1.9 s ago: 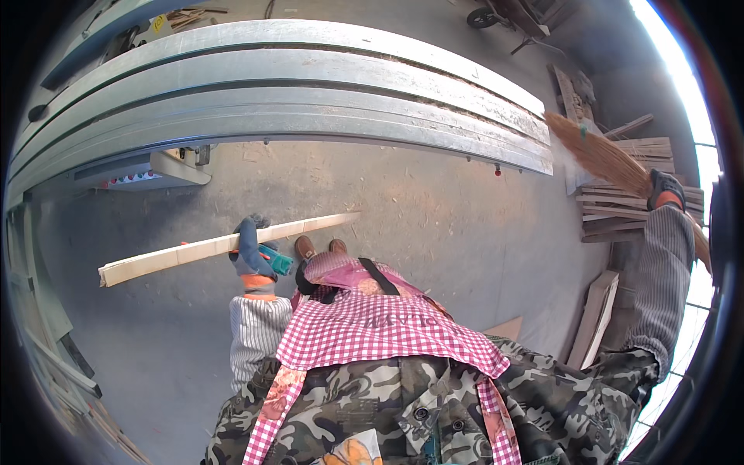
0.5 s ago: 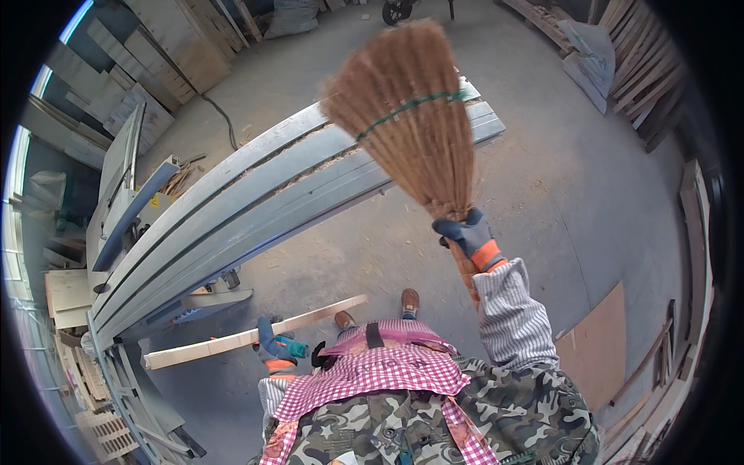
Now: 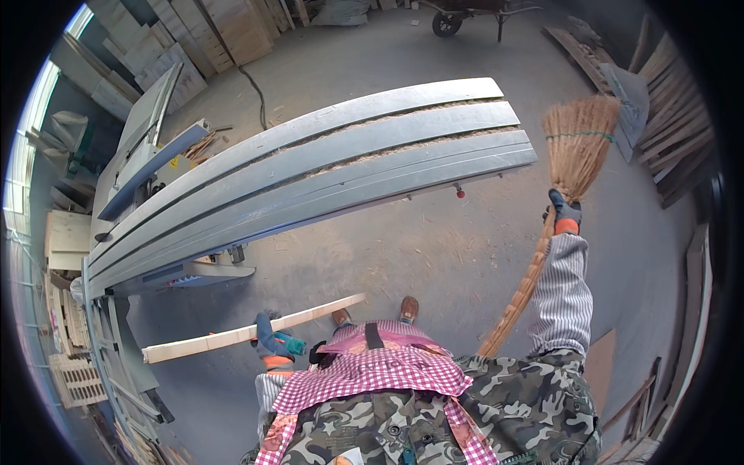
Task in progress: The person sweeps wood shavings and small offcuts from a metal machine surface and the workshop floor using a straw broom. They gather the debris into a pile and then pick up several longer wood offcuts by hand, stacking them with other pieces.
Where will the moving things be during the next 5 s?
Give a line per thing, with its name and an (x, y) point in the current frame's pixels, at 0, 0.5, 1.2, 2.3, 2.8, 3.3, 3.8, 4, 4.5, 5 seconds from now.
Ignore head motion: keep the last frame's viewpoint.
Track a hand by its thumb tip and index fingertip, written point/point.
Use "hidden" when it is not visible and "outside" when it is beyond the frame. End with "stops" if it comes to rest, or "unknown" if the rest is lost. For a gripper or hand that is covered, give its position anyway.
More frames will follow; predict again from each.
straw broom: (566, 192) (393, 166) (371, 206) (339, 170) (212, 222) (224, 238) stops
long tapered wooden strip: (250, 332) (230, 348) (243, 334) (237, 347) (233, 378) (219, 214) (411, 225) (388, 230) (360, 233) (360, 229)
teal air blow gun with orange nozzle: (288, 343) (273, 353) (278, 343) (279, 351) (246, 396) (171, 298) (304, 231) (291, 240) (274, 267) (276, 233)
left hand: (261, 314)/(268, 312) (243, 328)/(250, 326) (251, 315)/(259, 317) (240, 327)/(251, 324) (208, 384)/(218, 376) (181, 270)/(197, 263) (310, 184)/(330, 183) (299, 198)/(319, 198) (270, 225)/(296, 235) (279, 196)/(299, 203)
right hand: (550, 189)/(560, 190) (396, 175)/(402, 174) (373, 216)/(381, 214) (343, 195)/(350, 172) (261, 252)/(250, 222) (379, 170)/(391, 147) (442, 216)/(419, 200) (416, 218)/(388, 211) (371, 220)/(372, 205) (379, 220)/(353, 221)

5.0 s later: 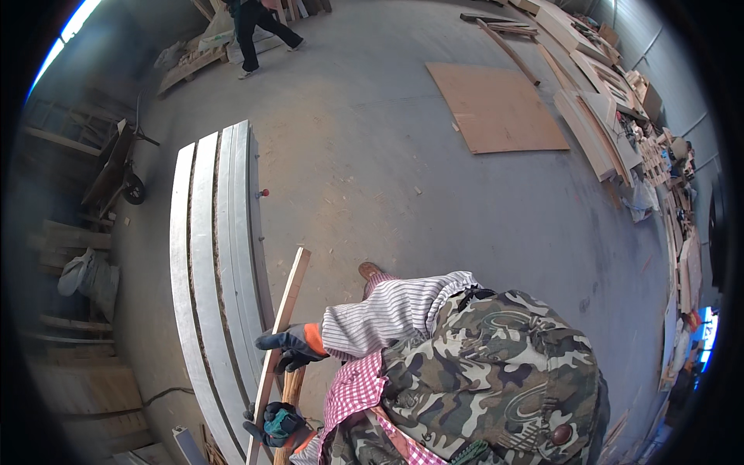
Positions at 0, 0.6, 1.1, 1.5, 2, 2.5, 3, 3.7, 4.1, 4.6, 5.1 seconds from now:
long tapered wooden strip: (274, 355) (275, 345) (188, 375) (163, 364) (132, 174) (96, 253) (111, 239) (148, 71) (160, 302) (173, 79) (159, 165)
teal air blow gun with orange nozzle: (279, 424) (316, 431) (348, 453) (370, 438) (377, 427) (376, 437) (371, 454) (373, 450) (390, 451) (389, 446) (383, 443)
left hand: (245, 418)/(253, 401) (280, 419)/(287, 400) (319, 450)/(313, 452) (338, 440)/(331, 437) (347, 429)/(341, 426) (345, 443)/(341, 438) outside/(335, 458) (338, 464)/(334, 455) outside/(353, 460) (356, 459)/(352, 453) (343, 456)/(341, 446)
right hand: (258, 345)/(265, 361) (259, 338)/(260, 343) (166, 362)/(171, 361) (143, 363)/(148, 356) (105, 166)/(114, 160) (106, 284)/(101, 277) (108, 256)/(105, 255) (133, 90)/(132, 84) (167, 338)/(163, 335) (161, 102)/(160, 101) (155, 198)/(152, 200)

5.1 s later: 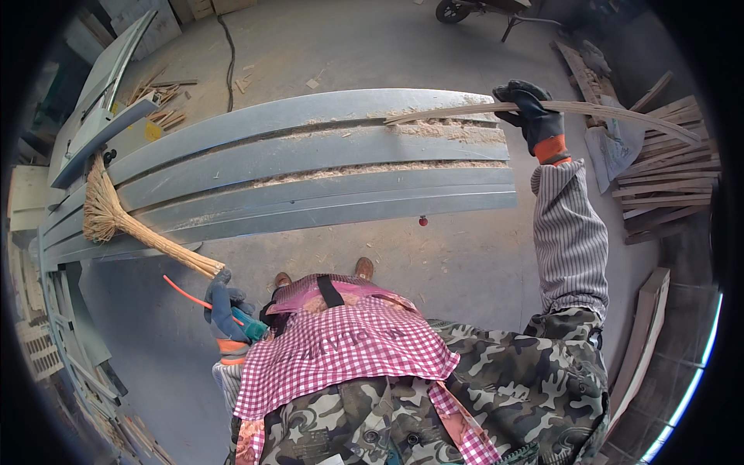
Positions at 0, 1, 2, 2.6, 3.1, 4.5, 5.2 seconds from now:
long tapered wooden strip: (552, 106) (619, 203) (401, 148) (445, 156) (404, 158) (572, 168) (618, 182)
teal air blow gun with orange nozzle: (246, 324) (253, 311) (207, 339) (212, 329) (232, 337) stops
left hand: (220, 283)/(226, 274) (237, 268)/(245, 278) (186, 310)/(194, 303) (190, 296)/(198, 288) (208, 305)/(215, 296) (217, 301)/(222, 293) (214, 301)/(219, 293)
right hand: (522, 91)/(515, 83) (594, 161)/(594, 155) (393, 129)/(391, 118) (413, 149)/(410, 136) (372, 149)/(364, 134) (567, 152)/(565, 139) (595, 159)/(596, 150)

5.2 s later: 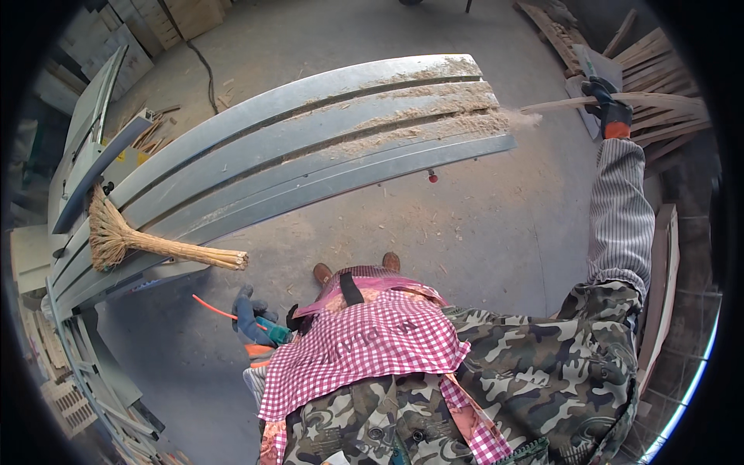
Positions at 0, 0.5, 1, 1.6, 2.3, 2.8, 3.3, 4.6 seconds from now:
straw broom: (144, 242) (144, 242) (144, 242) (144, 242) (144, 242) (138, 235) (293, 202) (406, 262)
long tapered wooden strip: (616, 99) (607, 109) (604, 108) (627, 126) (146, 314) (219, 408) (204, 367) (229, 351)
teal air blow gun with orange nozzle: (272, 331) (280, 327) (284, 326) (282, 327) (227, 305) (250, 382) (244, 369) (271, 366)
left hand: (244, 297)/(248, 289) (252, 292)/(255, 283) (257, 290)/(259, 281) (260, 289)/(262, 280) (238, 286)/(240, 272) (224, 369)/(226, 366) (212, 346)/(216, 343) (241, 337)/(247, 330)
right hand: (590, 82)/(589, 75) (569, 96)/(568, 80) (571, 95)/(569, 85) (596, 102)/(598, 95) (169, 319)/(158, 305) (180, 251)/(172, 223) (381, 237)/(400, 213) (506, 340)/(500, 327)

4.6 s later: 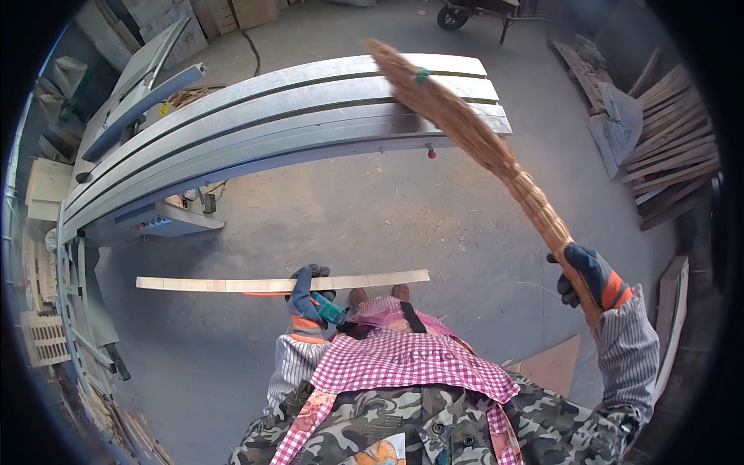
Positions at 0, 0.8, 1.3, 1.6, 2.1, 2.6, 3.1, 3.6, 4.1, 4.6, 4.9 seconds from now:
straw broom: (502, 165) (332, 101) (614, 106) (627, 103) (458, 62) (616, 121) (659, 184) (509, 169) (545, 278) (556, 320) (525, 217)
long tapered wooden strip: (282, 285) (261, 326) (272, 308) (270, 308) (266, 319) (269, 305) (275, 298) (284, 294) (263, 277) (257, 243) (253, 221)
teal air blow gun with orange nozzle: (325, 308) (306, 336) (303, 323) (302, 324) (298, 333) (294, 322) (294, 318) (301, 314) (302, 293) (288, 252) (285, 268)
left hand: (303, 269)/(308, 266) (275, 307)/(279, 304) (276, 289)/(284, 286) (274, 291)/(283, 286) (268, 303)/(274, 300) (267, 289)/(276, 286) (271, 279)/(281, 277) (275, 273)/(289, 273) (283, 259)/(290, 260) (269, 224)/(279, 232) (271, 242)/(279, 248)
right hand: (570, 247)/(557, 260) (423, 119)/(428, 105) (675, 138)/(670, 121) (674, 155)/(668, 145) (533, 78)/(530, 72) (661, 172)/(656, 165) (696, 237)/(696, 223) (527, 267)/(523, 242) (522, 324)/(516, 317) (537, 309)/(533, 295) (520, 265)/(513, 251)

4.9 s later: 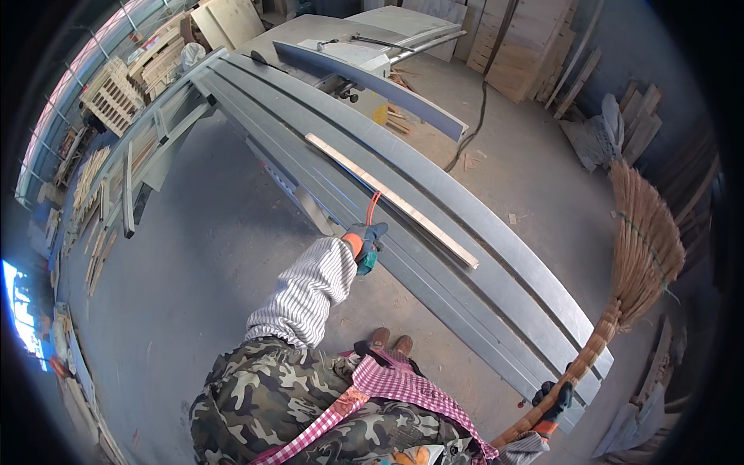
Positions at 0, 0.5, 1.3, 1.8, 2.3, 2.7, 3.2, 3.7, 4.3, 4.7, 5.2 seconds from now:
straw broom: (609, 323) (472, 205) (221, 255) (144, 270) (116, 310) (103, 344) outside outside (91, 353) (104, 423) outside
teal air blow gun with orange nozzle: (367, 256) (315, 364) (206, 413) (238, 422) (202, 435) (169, 436) (192, 424) (189, 463) outside outside outside
small reddish scrap: hidden hidden outside outside outside outside outside outside (90, 355) hidden hidden
left hand: (386, 224)/(380, 237) (306, 329)/(314, 325) (180, 405)/(191, 400) (223, 427)/(234, 425) (193, 434)/(199, 432) (166, 442)/(173, 441) (185, 420)/(190, 419) (180, 454)/(187, 454) outside outside outside
right hand: (571, 382)/(564, 375) (492, 308)/(490, 285) (253, 274)/(253, 261) (156, 272)/(153, 266) (126, 294)/(130, 292) (100, 317)/(102, 314) (115, 425)/(117, 428) outside (93, 355)/(93, 346) (96, 416)/(97, 410) outside

